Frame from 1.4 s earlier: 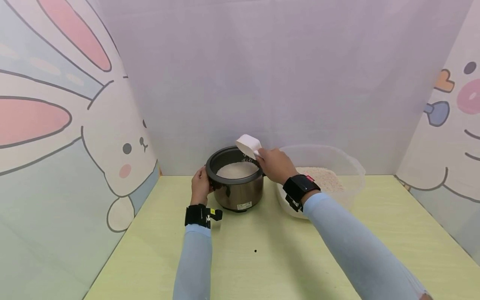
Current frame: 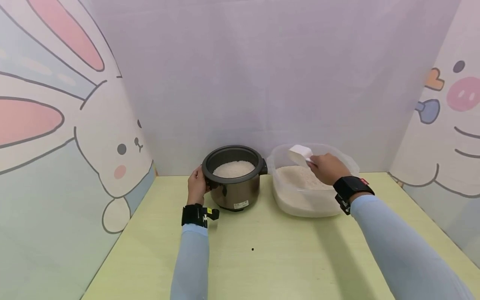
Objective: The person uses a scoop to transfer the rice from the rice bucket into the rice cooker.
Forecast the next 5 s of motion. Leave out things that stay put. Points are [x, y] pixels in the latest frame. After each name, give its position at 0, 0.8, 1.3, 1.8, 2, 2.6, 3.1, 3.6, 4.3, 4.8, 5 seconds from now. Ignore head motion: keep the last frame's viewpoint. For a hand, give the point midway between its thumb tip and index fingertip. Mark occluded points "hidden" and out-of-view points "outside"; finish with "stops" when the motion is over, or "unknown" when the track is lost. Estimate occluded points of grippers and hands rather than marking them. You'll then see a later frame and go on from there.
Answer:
white plastic rice scoop: [301, 154] [322, 170] [325, 174] [324, 183] [323, 184] [314, 184] [308, 183] [300, 182] [292, 179] stops
right hand: [314, 168] [333, 177] [336, 178] [336, 180] [335, 182] [326, 187] [319, 186] [314, 186] [304, 181] [307, 179] [307, 176]

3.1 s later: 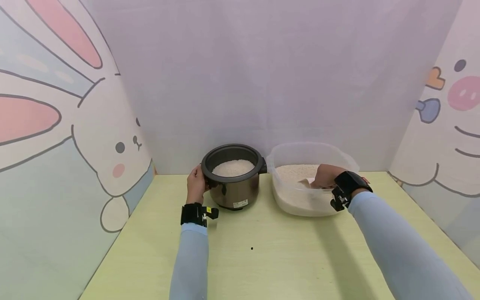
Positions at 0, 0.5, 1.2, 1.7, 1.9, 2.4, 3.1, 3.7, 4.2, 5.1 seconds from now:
white plastic rice scoop: [307, 182] [300, 182] [292, 178] [290, 176] [290, 175] [292, 169] [299, 146] [284, 138] [268, 138] [261, 138]
right hand: [319, 186] [313, 185] [304, 180] [306, 178] [307, 175] [309, 172] [312, 150] [295, 144] [278, 146] [268, 149]

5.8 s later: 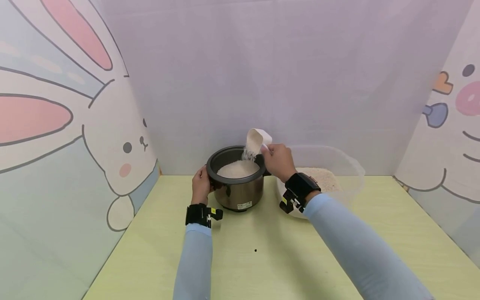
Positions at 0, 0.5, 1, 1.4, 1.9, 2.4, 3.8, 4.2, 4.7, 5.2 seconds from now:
white plastic rice scoop: [258, 141] [254, 143] [247, 146] [243, 147] [235, 153] [238, 152] [302, 156] [306, 161] [311, 176] [308, 179]
right hand: [268, 155] [262, 158] [255, 160] [252, 160] [248, 165] [253, 165] [313, 169] [316, 175] [321, 183] [318, 186]

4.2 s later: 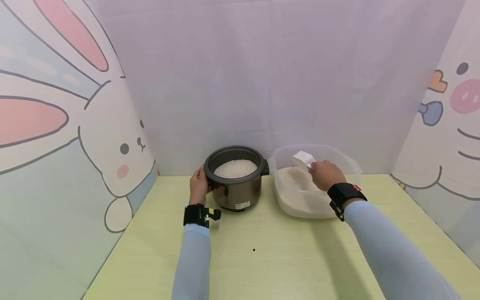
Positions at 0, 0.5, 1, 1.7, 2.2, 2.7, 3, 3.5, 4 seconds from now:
white plastic rice scoop: [304, 160] [308, 175] [306, 178] [299, 182] [299, 182] [297, 181] [295, 181] [292, 180] [291, 175]
right hand: [314, 174] [318, 182] [316, 185] [312, 187] [311, 188] [306, 185] [305, 183] [307, 181] [308, 175]

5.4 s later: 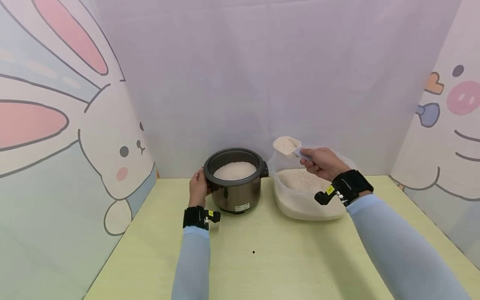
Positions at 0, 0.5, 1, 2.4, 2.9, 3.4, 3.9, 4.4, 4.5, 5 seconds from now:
white plastic rice scoop: [287, 147] [268, 142] [258, 146] [242, 148] [244, 147] [251, 149] [251, 151] [258, 146] [265, 144] [302, 155]
right hand: [303, 151] [282, 152] [271, 157] [253, 159] [255, 157] [262, 162] [263, 165] [272, 161] [278, 158] [310, 171]

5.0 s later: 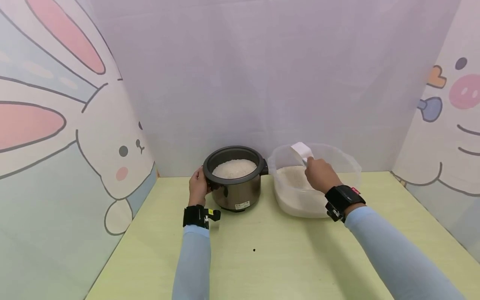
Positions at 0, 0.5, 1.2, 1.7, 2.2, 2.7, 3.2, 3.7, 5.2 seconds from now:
white plastic rice scoop: [301, 152] [314, 169] [307, 181] [301, 182] [298, 183] [297, 183] [295, 182] [293, 180] [291, 168]
right hand: [310, 168] [319, 181] [313, 185] [312, 185] [313, 186] [308, 189] [305, 186] [307, 182] [311, 171]

